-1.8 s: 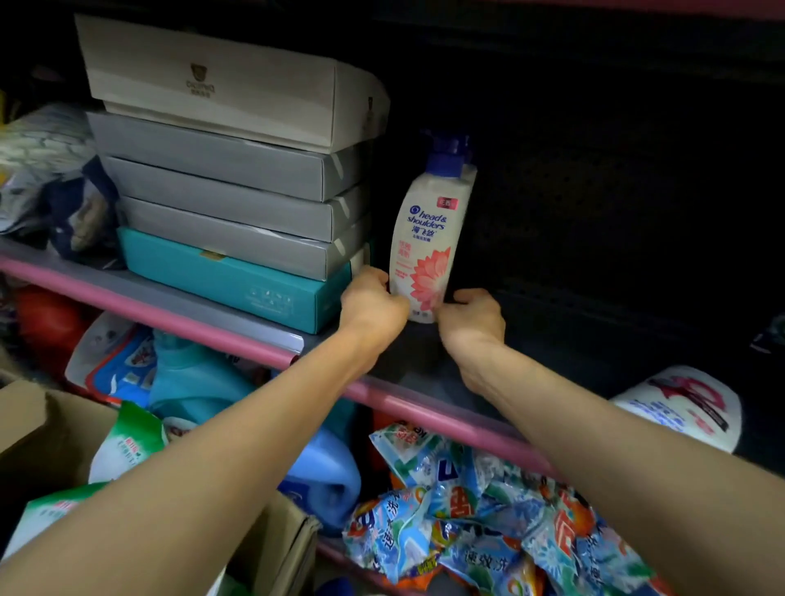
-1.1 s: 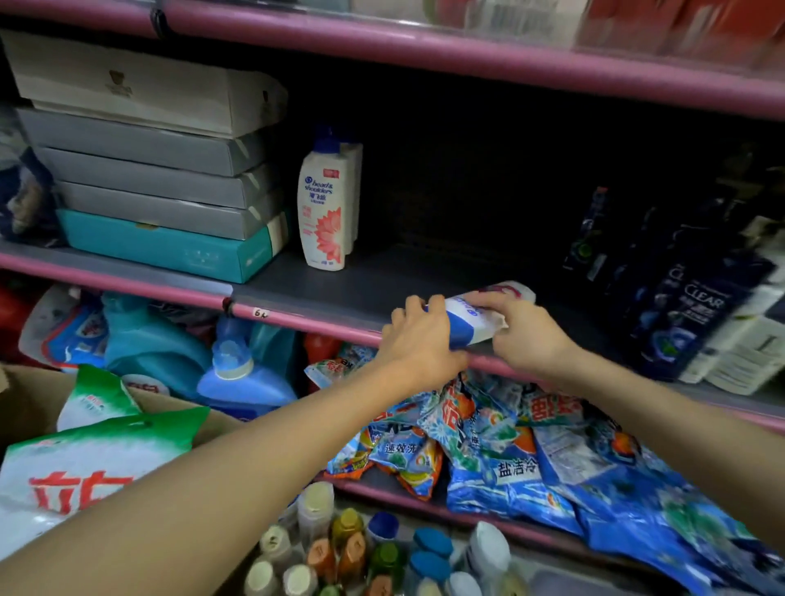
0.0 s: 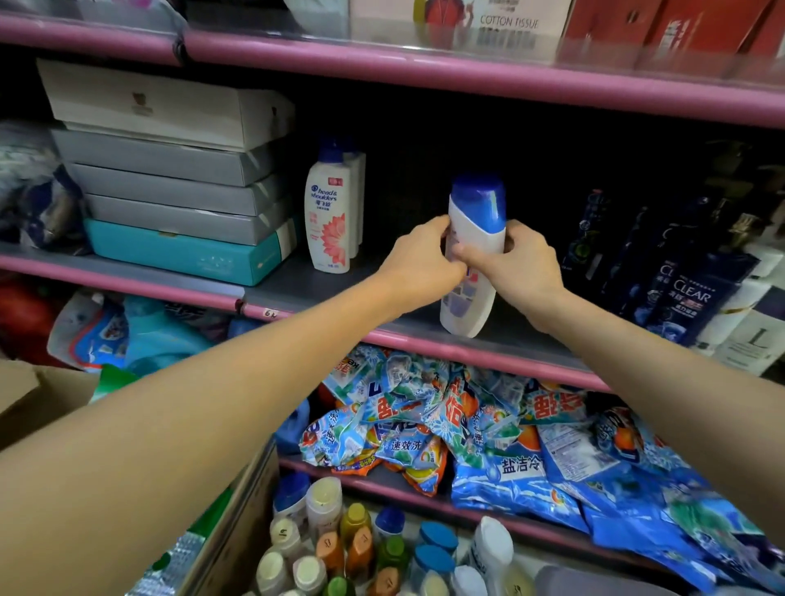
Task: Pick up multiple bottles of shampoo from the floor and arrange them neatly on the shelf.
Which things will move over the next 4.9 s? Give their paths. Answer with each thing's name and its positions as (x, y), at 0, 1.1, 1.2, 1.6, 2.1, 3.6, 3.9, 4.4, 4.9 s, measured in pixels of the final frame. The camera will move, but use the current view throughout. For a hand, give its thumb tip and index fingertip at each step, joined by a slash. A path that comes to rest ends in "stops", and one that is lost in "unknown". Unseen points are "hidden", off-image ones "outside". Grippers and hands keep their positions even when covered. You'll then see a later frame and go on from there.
Head & Shoulders bottle with blue cap: (472, 256) (458, 253) (452, 253) (455, 252) (453, 251) (319, 210) (318, 210) (307, 282) (307, 282)
left hand: (465, 265)/(464, 221) (441, 273)/(441, 247) (432, 252)/(422, 207) (450, 208)/(481, 164) (438, 286)/(424, 254) (340, 259)/(301, 255) (336, 260)/(304, 260) (317, 374)/(313, 362) (277, 581)/(276, 565)
right hand: (456, 244)/(479, 233) (467, 306)/(471, 278) (475, 295)/(479, 264) (489, 230)/(477, 172) (454, 280)/(478, 231) (333, 271)/(325, 266) (316, 281)/(324, 271) (332, 362)/(329, 343) (383, 571)/(387, 555)

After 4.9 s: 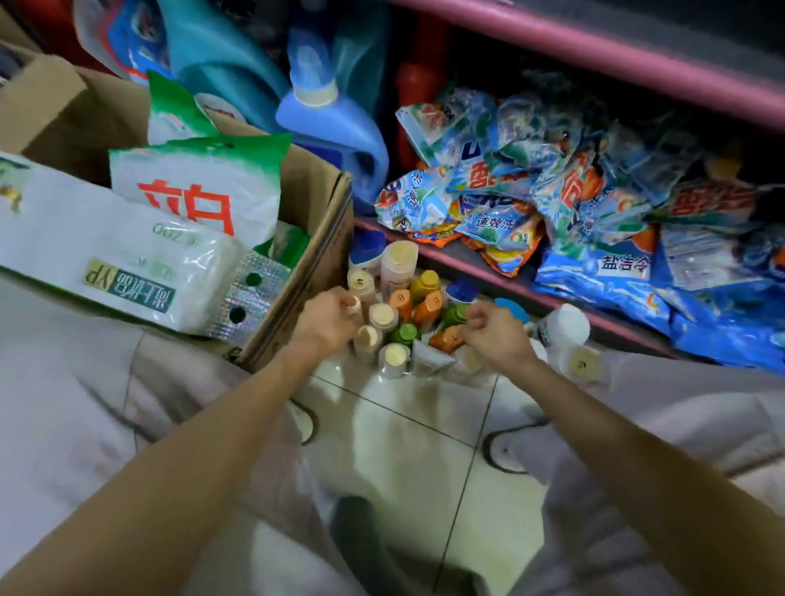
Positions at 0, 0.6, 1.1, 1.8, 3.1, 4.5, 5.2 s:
Head & Shoulders bottle with blue cap: (367, 254) (373, 251) (379, 247) (377, 226) outside outside outside
white Pantene bottle with gold cap: (383, 322) (383, 322) (383, 322) (378, 320) (773, 6) outside outside
left hand: (359, 316)/(357, 305) (377, 264)/(378, 219) (378, 267)/(377, 227) (371, 237)/(373, 203) outside outside outside
right hand: (459, 328)/(463, 317) (429, 274)/(434, 243) (396, 269)/(393, 234) (381, 318)/(372, 306) outside outside outside

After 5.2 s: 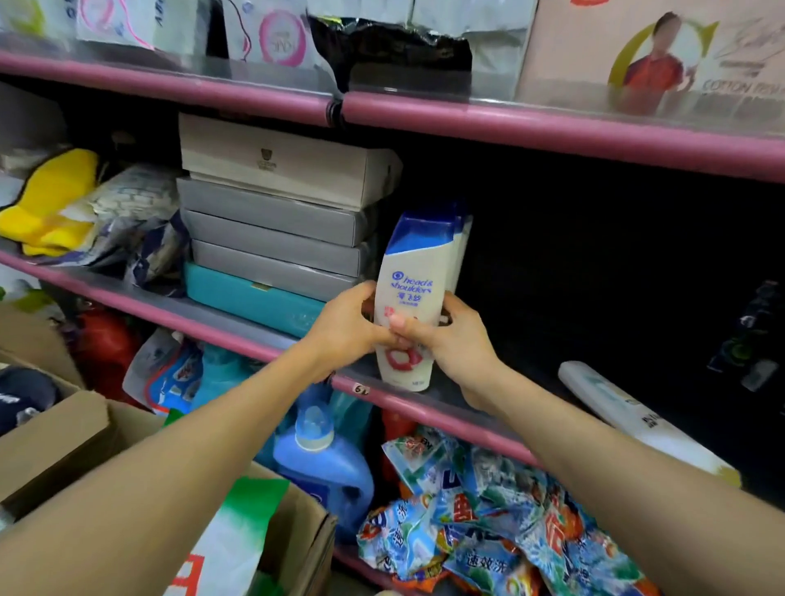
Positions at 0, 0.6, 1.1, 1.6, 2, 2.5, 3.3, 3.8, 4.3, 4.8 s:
Head & Shoulders bottle with blue cap: (411, 304) (411, 302) (413, 301) (414, 302) (413, 304) (407, 303) (420, 318) stops
white Pantene bottle with gold cap: (644, 421) (644, 421) (644, 421) (644, 421) (644, 421) (644, 421) (624, 410) (638, 421) (573, 373) (549, 360)
left hand: (408, 342)/(400, 300) (403, 345)/(397, 313) (405, 343)/(401, 311) (405, 346)/(401, 315) (403, 345)/(401, 316) (400, 343)/(396, 318) (566, 438)/(582, 444) (649, 487)/(620, 396) (625, 368)/(607, 329) (585, 317)/(593, 286)
right hand: (390, 321)/(406, 297) (397, 365)/(406, 339) (401, 367)/(407, 339) (401, 368)/(408, 341) (399, 368)/(406, 343) (395, 368)/(402, 345) (631, 464)/(638, 411) (703, 425)/(687, 404) (654, 300)/(610, 331) (544, 401)/(557, 382)

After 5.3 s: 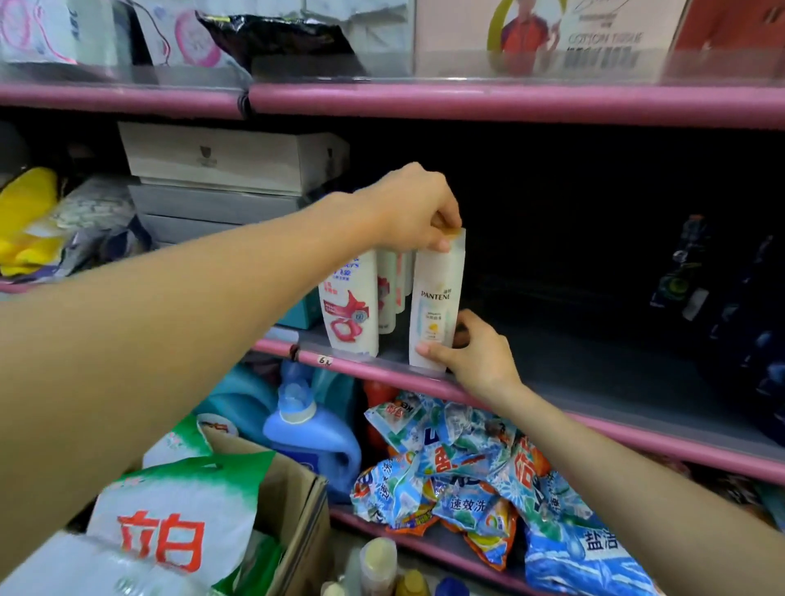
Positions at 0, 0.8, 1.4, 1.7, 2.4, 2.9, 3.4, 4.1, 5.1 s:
white Pantene bottle with gold cap: (437, 299) (412, 296) stops
white Pantene bottle with gold cap: hidden hidden hidden hidden hidden hidden hidden (316, 527) outside
white Pantene bottle with gold cap: hidden hidden hidden hidden outside hidden hidden (602, 427) (626, 372)
left hand: (450, 242)/(460, 219) (417, 240)/(430, 221) (420, 239)/(432, 214) (423, 242)/(434, 210) outside outside outside (260, 516)/(279, 505) (460, 516)/(422, 418)
right hand: (418, 346)/(436, 325) (398, 350)/(411, 328) (399, 352)/(410, 329) (399, 358)/(415, 328) outside outside outside (686, 450)/(683, 468) outside

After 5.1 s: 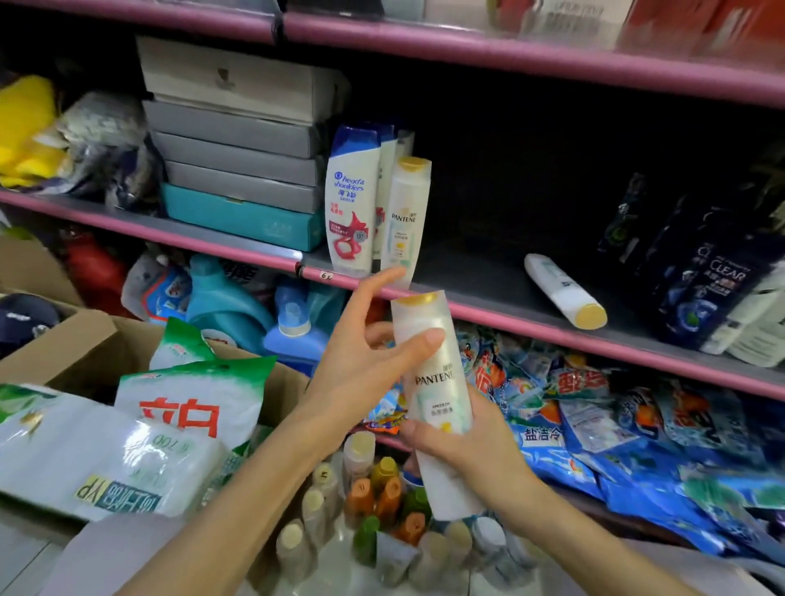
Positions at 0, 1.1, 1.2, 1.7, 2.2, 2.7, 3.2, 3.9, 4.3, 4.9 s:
white Pantene bottle with gold cap: (437, 403) (496, 223) (473, 216) (430, 206) (431, 207) (426, 204) stops
white Pantene bottle with gold cap: (564, 291) (564, 291) (564, 291) (564, 291) (564, 291) (564, 291) (564, 291) (564, 291) (559, 281) (547, 321)
left hand: (441, 335)/(419, 281) (439, 143)/(440, 114) (431, 153)/(431, 144) (424, 190)/(406, 136) (424, 257)/(384, 228) (420, 259)/(386, 236) (419, 259)/(385, 236) (448, 266)/(430, 248) (561, 332)/(566, 296) (533, 358)/(524, 336)
right hand: (396, 431)/(409, 399) (473, 240)/(481, 228) (456, 230)/(466, 217) (412, 245)/(420, 229) (410, 266)/(408, 245) (405, 265)/(405, 243) (405, 265)/(402, 243) (467, 261)/(464, 239) (560, 309)/(562, 281) (589, 278)/(545, 295)

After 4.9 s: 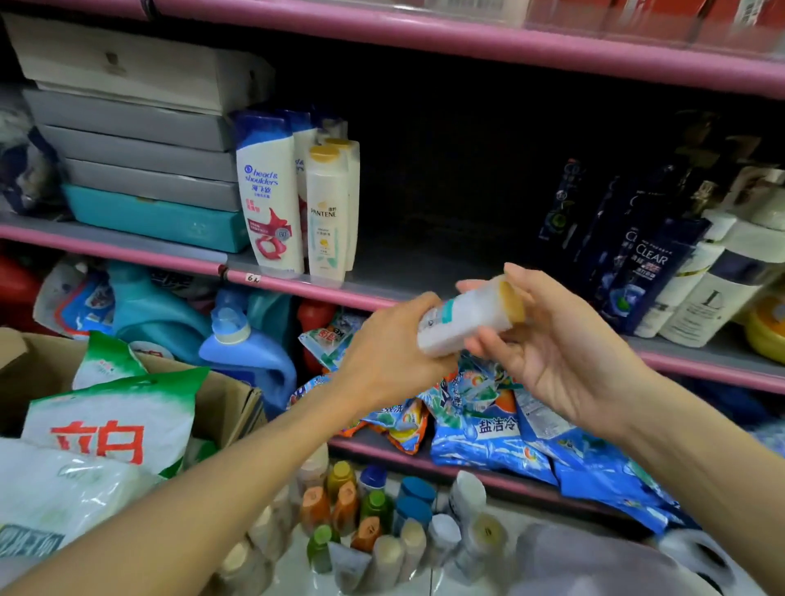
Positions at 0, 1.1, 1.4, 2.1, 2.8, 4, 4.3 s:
white Pantene bottle with gold cap: (466, 317) (377, 418) (404, 372) (439, 211) (383, 201) (369, 179) (369, 179)
left hand: (455, 356)/(444, 334) (422, 423)/(423, 422) (435, 404)/(425, 392) (369, 303)/(349, 287) (355, 273)/(313, 251) stops
right hand: (497, 271)/(458, 291) (382, 354)/(380, 361) (410, 318)/(404, 326) (415, 218)/(428, 201) (360, 248)/(372, 228) (347, 246)/(354, 232) (348, 246)/(354, 231)

